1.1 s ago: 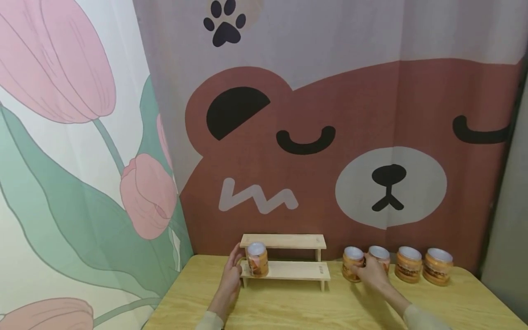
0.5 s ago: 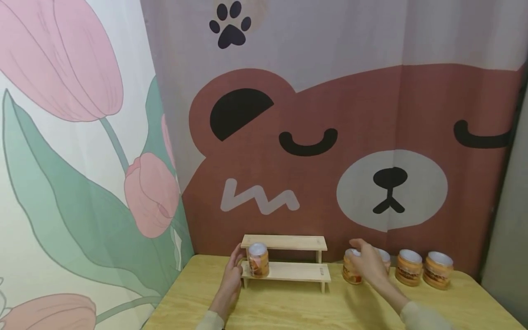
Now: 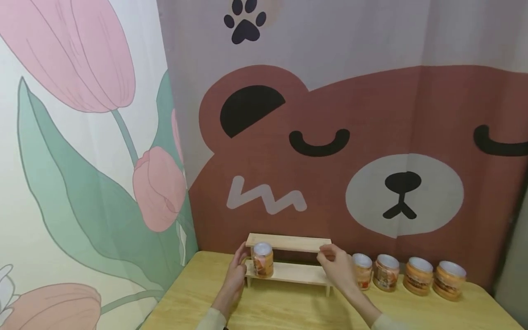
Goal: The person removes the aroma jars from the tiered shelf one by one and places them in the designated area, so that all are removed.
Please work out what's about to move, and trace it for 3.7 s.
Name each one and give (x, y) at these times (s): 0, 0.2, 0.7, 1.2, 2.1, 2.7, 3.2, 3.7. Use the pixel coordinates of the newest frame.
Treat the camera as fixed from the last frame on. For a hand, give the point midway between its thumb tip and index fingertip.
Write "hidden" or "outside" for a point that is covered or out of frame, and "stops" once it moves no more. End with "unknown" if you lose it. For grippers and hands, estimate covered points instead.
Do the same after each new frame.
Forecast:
orange aroma jar with white lid: (263, 260) (263, 260) (263, 260) (262, 258) (267, 259) (294, 267) (319, 273) (349, 277)
right hand: (322, 252) (305, 254) (281, 261) (267, 258) (269, 259) (296, 265) (322, 275) (351, 278)

